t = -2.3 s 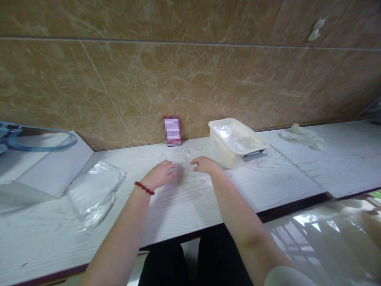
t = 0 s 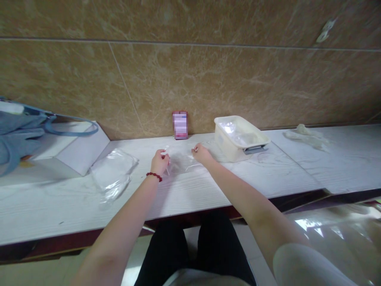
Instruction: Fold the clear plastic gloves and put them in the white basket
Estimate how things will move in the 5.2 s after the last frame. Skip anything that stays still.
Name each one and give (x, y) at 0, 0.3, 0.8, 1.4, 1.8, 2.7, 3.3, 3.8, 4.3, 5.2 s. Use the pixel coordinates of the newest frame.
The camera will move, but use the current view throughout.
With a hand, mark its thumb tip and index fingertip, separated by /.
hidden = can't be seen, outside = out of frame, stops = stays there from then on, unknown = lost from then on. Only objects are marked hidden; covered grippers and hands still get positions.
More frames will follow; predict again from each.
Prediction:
left hand: (168, 155)/(167, 151) (168, 157)/(170, 156) (168, 159)/(169, 156) (168, 160)/(167, 156) (172, 161)/(168, 156) (185, 164)/(183, 157) (184, 166)/(183, 157) (177, 162)/(173, 156) (186, 166)/(185, 161) (185, 165)/(187, 157)
right hand: (192, 151)/(195, 150) (193, 154)/(195, 149) (190, 153)/(191, 150) (192, 154)/(191, 150) (193, 155)/(190, 153) (190, 155)/(190, 151) (182, 160)/(180, 154) (187, 157)/(189, 150) (201, 162)/(199, 158) (199, 157)/(196, 154)

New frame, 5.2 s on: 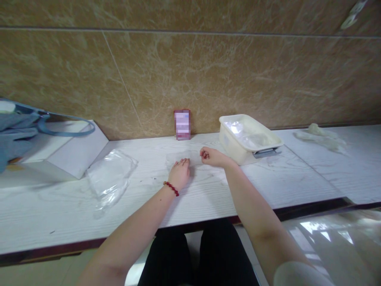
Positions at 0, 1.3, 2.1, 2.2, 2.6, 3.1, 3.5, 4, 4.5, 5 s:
clear plastic glove: (188, 158) (181, 164) (183, 163) (183, 161) (184, 161) (184, 163) (181, 159) (183, 160) (183, 161) (185, 154)
left hand: (187, 168)/(190, 159) (174, 161)/(177, 153) (170, 155)/(173, 159) (174, 157)/(176, 157) (177, 163)/(177, 155) (179, 170)/(178, 157) (175, 161)/(171, 154) (177, 163)/(173, 154) (176, 163)/(171, 152) (175, 157)/(174, 151)
right hand: (203, 160)/(199, 156) (191, 161)/(189, 159) (191, 157)/(192, 154) (190, 161)/(190, 159) (190, 160)/(192, 159) (192, 159)/(193, 157) (190, 157)/(192, 152) (192, 157)/(194, 152) (193, 157)/(194, 152) (197, 145)/(191, 151)

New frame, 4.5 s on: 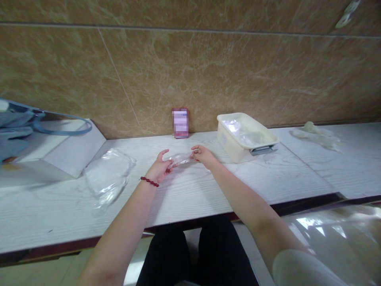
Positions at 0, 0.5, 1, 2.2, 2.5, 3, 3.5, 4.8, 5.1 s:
clear plastic glove: (181, 160) (183, 152) (180, 151) (183, 152) (187, 151) (216, 132) (255, 131) (248, 133) (248, 133)
left hand: (174, 161)/(169, 150) (173, 156)/(172, 150) (178, 157)/(167, 146) (184, 158)/(175, 148) (186, 160)/(180, 150) (210, 140)/(207, 130) (244, 133)/(244, 129) (230, 127)/(228, 128) (179, 152)/(177, 151)
right hand: (191, 155)/(192, 150) (195, 143)/(189, 149) (187, 151)/(188, 153) (188, 149)/(189, 151) (192, 147)/(194, 148) (224, 129)/(227, 130) (264, 130)/(267, 131) (276, 127)/(270, 127) (278, 131)/(272, 129)

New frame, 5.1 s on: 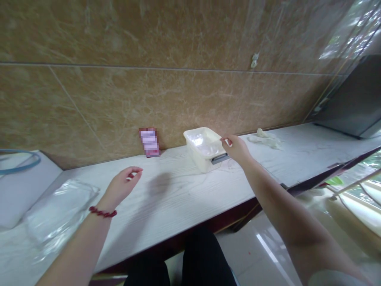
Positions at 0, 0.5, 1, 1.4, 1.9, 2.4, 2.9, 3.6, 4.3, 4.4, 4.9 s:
clear plastic glove: hidden hidden hidden (57, 207) (58, 207) (35, 230) outside outside outside (12, 247) (128, 172)
left hand: (142, 173)/(142, 172) (69, 230)/(68, 219) (62, 230)/(60, 218) (74, 213)/(75, 210) (72, 208)/(71, 211) outside outside outside outside outside/(13, 182) (113, 147)/(111, 144)
right hand: (224, 142)/(221, 141) (166, 189)/(162, 188) (168, 185)/(167, 184) (169, 186)/(167, 184) (168, 186)/(166, 185) (90, 218)/(86, 215) (26, 262)/(28, 243) (8, 245)/(20, 225) (12, 211)/(14, 199) (51, 192)/(55, 178) (136, 143)/(138, 142)

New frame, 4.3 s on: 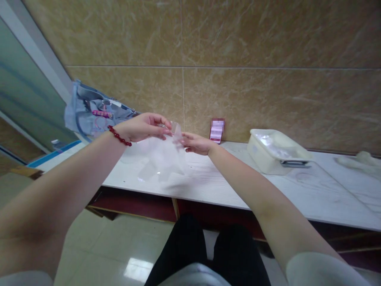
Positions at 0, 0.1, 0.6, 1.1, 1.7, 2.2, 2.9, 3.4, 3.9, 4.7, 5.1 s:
clear plastic glove: (166, 157) (173, 158) (209, 146) (223, 133) (219, 156) (216, 164) (212, 160) (212, 162) (213, 164) (219, 163) (225, 161)
left hand: (168, 133)/(169, 130) (178, 133)/(180, 128) (206, 125)/(204, 123) (215, 121)/(214, 121) (211, 165)/(212, 165) (200, 155)/(198, 155) (208, 157)/(204, 141) (210, 157)/(209, 148) (206, 165)/(207, 162) (206, 173)/(209, 155) (226, 154)/(225, 153)
right hand: (180, 141)/(175, 137) (188, 139)/(186, 133) (221, 127)/(223, 126) (236, 124)/(234, 123) (228, 164)/(225, 163) (227, 183)/(226, 180) (215, 162)/(212, 155) (216, 162)/(213, 161) (218, 162)/(215, 162) (236, 156)/(235, 154) (235, 158)/(233, 159)

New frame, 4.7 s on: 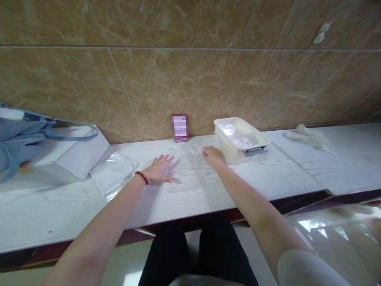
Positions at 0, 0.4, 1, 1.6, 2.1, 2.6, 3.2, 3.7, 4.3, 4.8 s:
clear plastic glove: (186, 164) (193, 161) (196, 159) (196, 161) (193, 162) (193, 162) (195, 163) (189, 165) (187, 172) (186, 164)
left hand: (172, 181)/(174, 159) (192, 154)/(191, 152) (198, 155)/(198, 152) (200, 145)/(200, 150) (191, 158)/(191, 154) (188, 156)/(189, 153) (192, 174)/(193, 165) (171, 192)/(174, 188) (172, 201)/(175, 195) (172, 171)/(172, 172)
right hand: (203, 153)/(202, 150) (202, 155)/(202, 155) (204, 151)/(203, 152) (199, 157)/(198, 145) (200, 157)/(197, 155) (198, 160)/(196, 157) (200, 162)/(197, 158) (204, 161)/(201, 158) (206, 187)/(203, 186) (202, 166)/(200, 166)

